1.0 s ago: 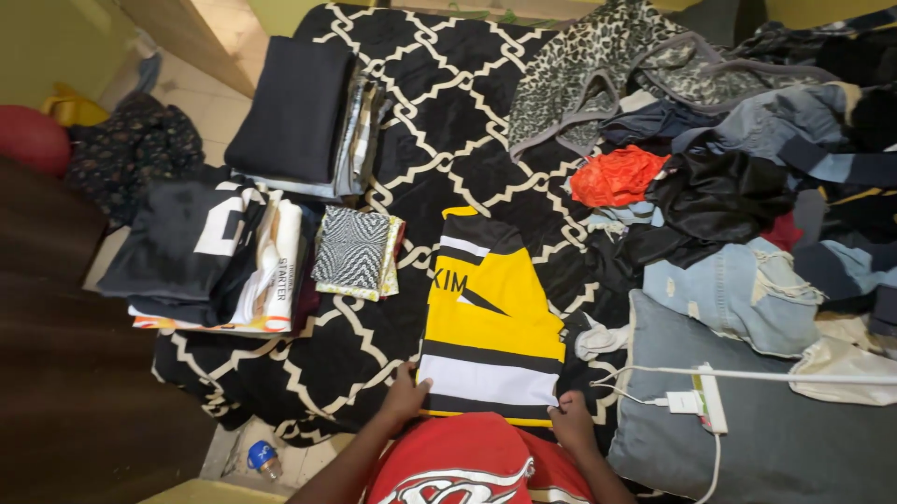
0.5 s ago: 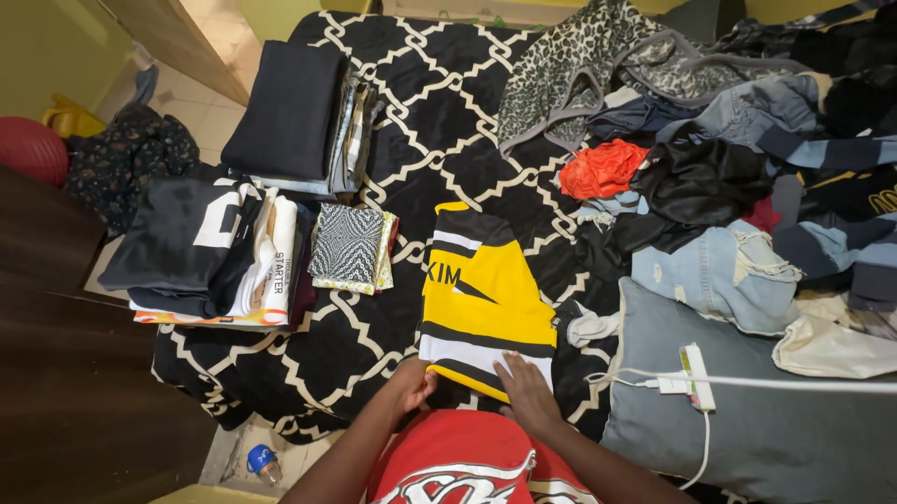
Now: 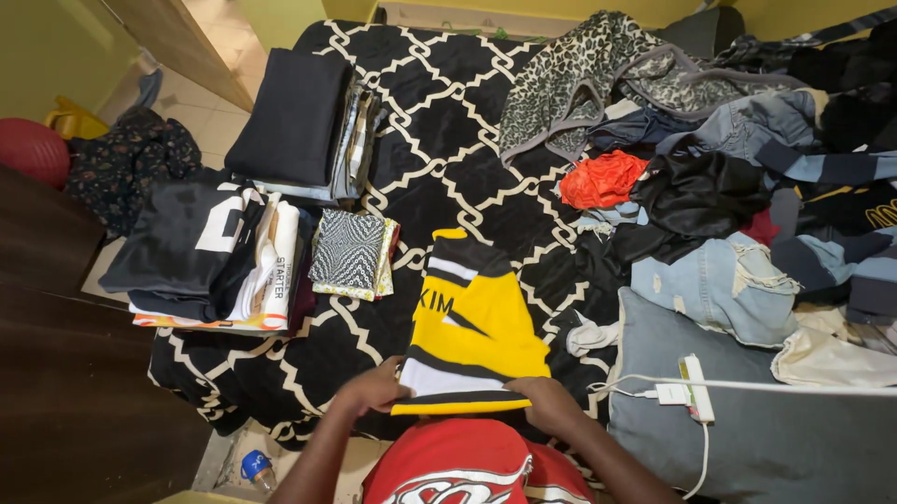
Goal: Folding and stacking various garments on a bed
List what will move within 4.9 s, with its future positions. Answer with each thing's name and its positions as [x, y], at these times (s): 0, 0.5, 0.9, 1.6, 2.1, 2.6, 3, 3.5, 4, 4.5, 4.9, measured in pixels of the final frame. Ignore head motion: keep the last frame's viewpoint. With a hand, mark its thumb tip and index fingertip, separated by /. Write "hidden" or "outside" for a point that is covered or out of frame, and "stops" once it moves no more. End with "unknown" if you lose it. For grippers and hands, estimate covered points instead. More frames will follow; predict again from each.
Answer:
yellow jersey with black and white stripes: [472, 333] [468, 339] [491, 315] [490, 316] [493, 312] [488, 311] [468, 343] [464, 344] [382, 310] [194, 232] [139, 203]
left hand: [411, 393]/[406, 361] [491, 369]/[499, 374] [439, 288]/[452, 306] [428, 319]/[430, 324] [448, 286]/[439, 287] [440, 303]/[427, 306] [418, 335]/[437, 335] [411, 342]/[436, 329] [318, 330]/[338, 300] [102, 252]/[110, 221] [38, 239]/[32, 203]
right hand: [537, 403]/[505, 386] [513, 386]/[499, 387] [544, 290]/[560, 276] [532, 330]/[557, 319] [535, 315]/[548, 309] [524, 324]/[552, 320] [513, 357]/[509, 352] [518, 353]/[503, 353] [465, 321]/[441, 317] [275, 257]/[277, 222] [213, 166]/[212, 149]

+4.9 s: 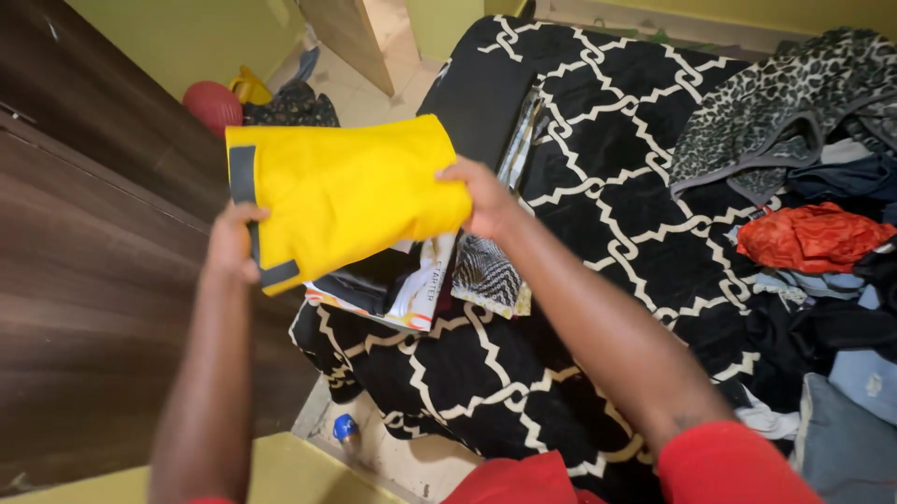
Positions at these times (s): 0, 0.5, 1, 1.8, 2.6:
yellow jersey with black and white stripes: [350, 196] [361, 225] [359, 237] stops
left hand: [268, 215]/[265, 180] [343, 265]/[316, 258] [341, 302]/[300, 289] [417, 221]/[393, 187] [454, 239]/[437, 216]
right hand: [431, 175]/[424, 154] [397, 173]/[414, 171] [417, 199]/[448, 173] [611, 417]/[609, 413] outside

